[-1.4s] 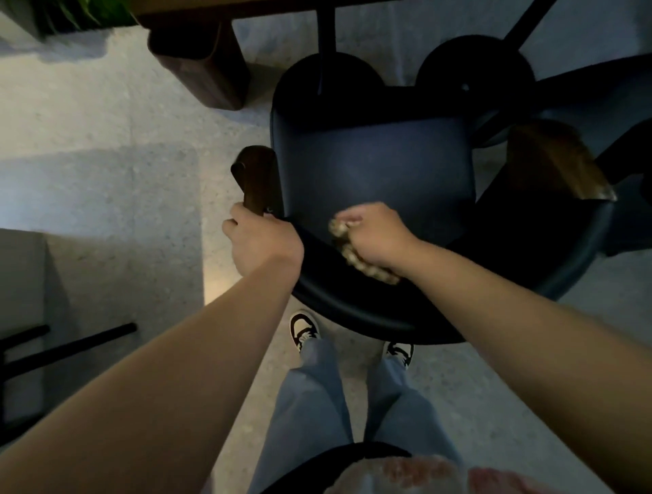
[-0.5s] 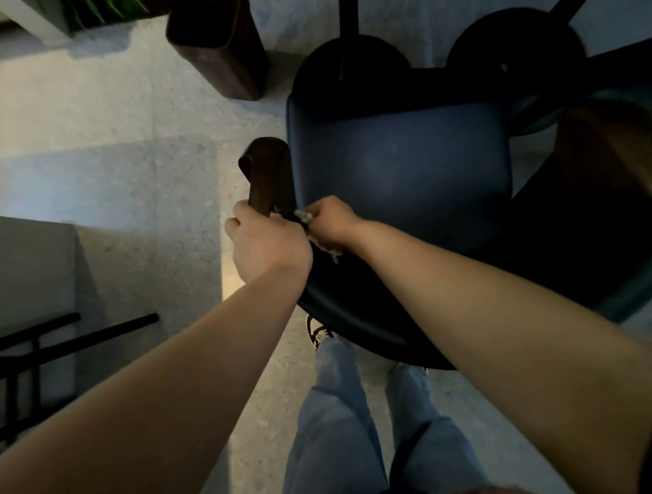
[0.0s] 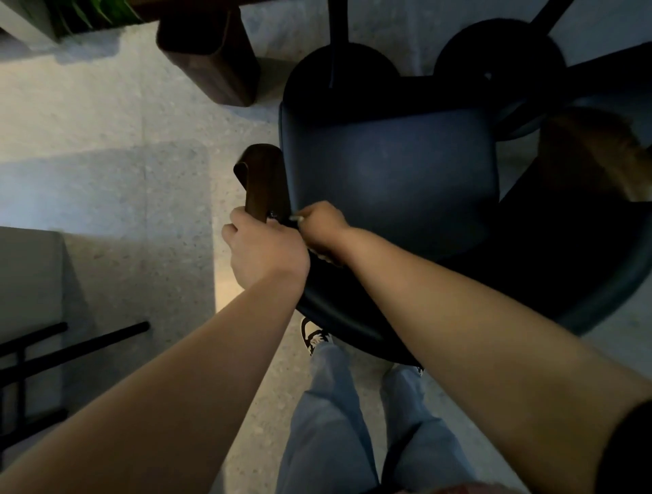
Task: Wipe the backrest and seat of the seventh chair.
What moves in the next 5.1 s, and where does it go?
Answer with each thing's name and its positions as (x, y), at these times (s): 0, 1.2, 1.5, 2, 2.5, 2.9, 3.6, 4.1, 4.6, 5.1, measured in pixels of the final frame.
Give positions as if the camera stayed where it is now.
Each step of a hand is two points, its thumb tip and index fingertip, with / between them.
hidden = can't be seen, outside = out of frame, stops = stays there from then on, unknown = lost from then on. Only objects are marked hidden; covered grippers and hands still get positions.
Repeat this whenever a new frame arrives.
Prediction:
yellow checkered cloth: (304, 229) (348, 272) (413, 288) (346, 275) (483, 288) (417, 293) (573, 198) (544, 181) (506, 224) (396, 267)
left hand: (264, 219)/(247, 213) (264, 222)/(246, 216) (264, 221)/(245, 214) (264, 221)/(245, 216) (271, 225)/(236, 222) (341, 279)/(278, 268) (342, 278)/(278, 266) (339, 278)/(276, 267) (342, 279)/(279, 267) (343, 283)/(280, 266)
right hand: (294, 223)/(292, 226) (355, 288)/(334, 276) (427, 303)/(405, 288) (358, 295)/(339, 286) (483, 270)/(468, 274) (443, 306)/(417, 305) (605, 192)/(583, 197) (537, 170)/(539, 165) (503, 221)/(517, 223) (385, 256)/(372, 247)

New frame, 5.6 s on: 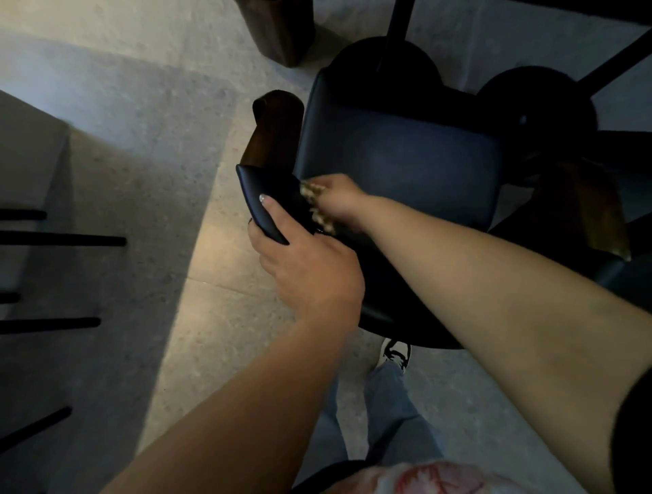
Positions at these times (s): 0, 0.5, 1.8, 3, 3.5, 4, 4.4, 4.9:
yellow checkered cloth: (316, 207) (359, 241) (447, 266) (513, 246) (326, 221) (475, 252) (506, 251) (471, 274)
right hand: (307, 192)/(302, 196) (376, 248)/(348, 249) (466, 265)/(433, 264) (538, 247)/(507, 249) (321, 217)/(319, 230) (488, 262)/(487, 255) (512, 237)/(483, 234) (501, 285)/(458, 276)

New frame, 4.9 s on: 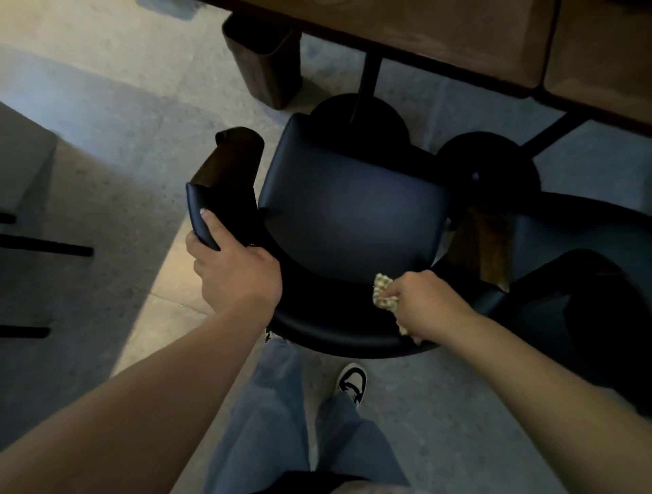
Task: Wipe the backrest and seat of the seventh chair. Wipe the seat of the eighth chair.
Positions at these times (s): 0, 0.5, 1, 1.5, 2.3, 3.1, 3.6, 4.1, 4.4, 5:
yellow checkered cloth: (386, 295) (338, 242) (315, 138) (307, 128) (304, 130) (291, 111) (303, 122) (322, 104) (313, 121) (306, 131)
left hand: (250, 245)/(207, 210) (220, 187)/(170, 151) (263, 126)/(254, 113) (280, 137)/(279, 131) (296, 112)/(296, 116) (292, 83)/(295, 84) (267, 82)/(267, 84) (286, 111)/(290, 95) (307, 141)/(315, 134) (285, 139)/(282, 127)
right hand: (408, 306)/(377, 297) (334, 225)/(328, 235) (315, 136)/(322, 119) (313, 128)/(325, 122) (331, 135)/(329, 133) (306, 123)/(318, 99) (337, 128)/(335, 128) (341, 102)/(345, 106) (309, 145)/(317, 124) (326, 112)/(329, 96)

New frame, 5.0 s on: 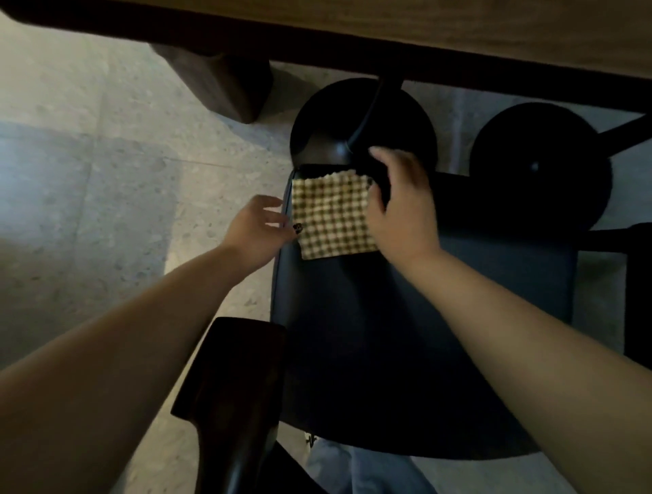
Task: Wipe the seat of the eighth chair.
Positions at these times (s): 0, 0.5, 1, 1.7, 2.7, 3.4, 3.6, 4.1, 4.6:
yellow checkered cloth: (334, 215) (328, 197) (327, 184) (323, 347) (350, 214) (359, 277) (381, 167) (357, 178) (523, 204)
left hand: (296, 230)/(283, 203) (291, 299)/(274, 222) (285, 295)/(275, 243) (270, 296)/(289, 270) (299, 279)/(283, 205) (299, 277)/(283, 205) (298, 277)/(283, 205) (303, 282)/(298, 196) (374, 285)/(397, 199)
right hand: (372, 186)/(372, 152) (333, 224)/(310, 195) (323, 198)/(307, 169) (309, 369)/(284, 358) (355, 234)/(342, 211) (372, 295)/(349, 268) (382, 168)/(377, 155) (352, 183)/(342, 154) (528, 226)/(521, 193)

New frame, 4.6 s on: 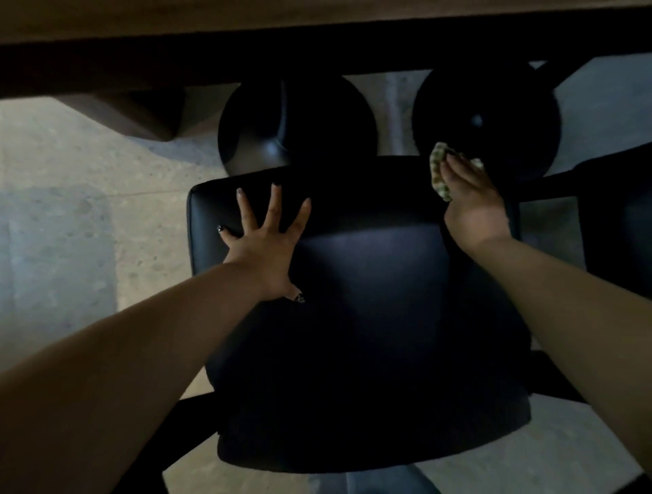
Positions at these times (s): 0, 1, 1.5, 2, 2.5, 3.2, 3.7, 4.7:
yellow checkered cloth: (451, 171) (474, 226) (280, 233) (478, 244) (497, 256) (274, 268) (230, 295) (500, 311)
left hand: (305, 300)/(308, 199) (300, 301)/(306, 198) (198, 311)/(182, 221) (261, 287)/(266, 191) (264, 288)/(265, 193) (201, 245)/(203, 181) (195, 255)/(210, 200) (233, 310)/(226, 203)
right hand: (461, 195)/(448, 160) (456, 244)/(482, 209) (264, 253)/(266, 217) (462, 278)/(483, 238) (480, 263)/(506, 236) (261, 292)/(261, 255) (214, 315)/(200, 289) (469, 328)/(507, 299)

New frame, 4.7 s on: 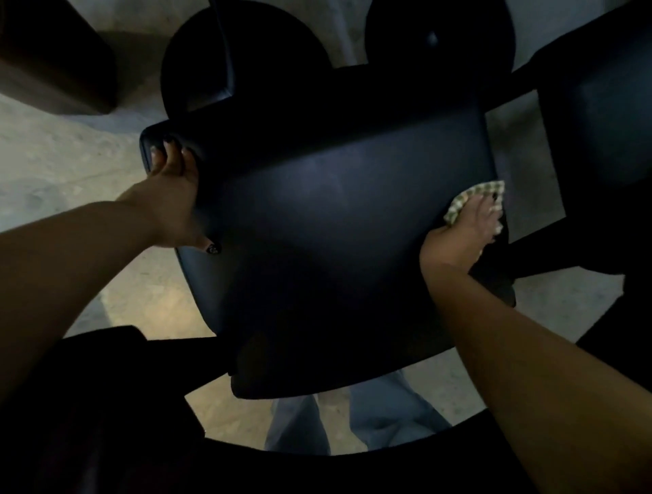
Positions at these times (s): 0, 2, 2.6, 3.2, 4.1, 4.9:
yellow checkered cloth: (478, 207) (328, 210) (359, 364) (361, 232) (497, 193) (460, 310)
left hand: (217, 253)/(184, 144) (169, 261)/(191, 197) (274, 317)/(298, 202) (269, 307)/(297, 200) (456, 216)/(470, 188) (442, 330)/(453, 311)
right hand: (451, 230)/(483, 194) (354, 227)/(313, 201) (377, 384)/(346, 378) (379, 257)/(337, 220) (610, 191)/(602, 175) (610, 192)/(651, 186)

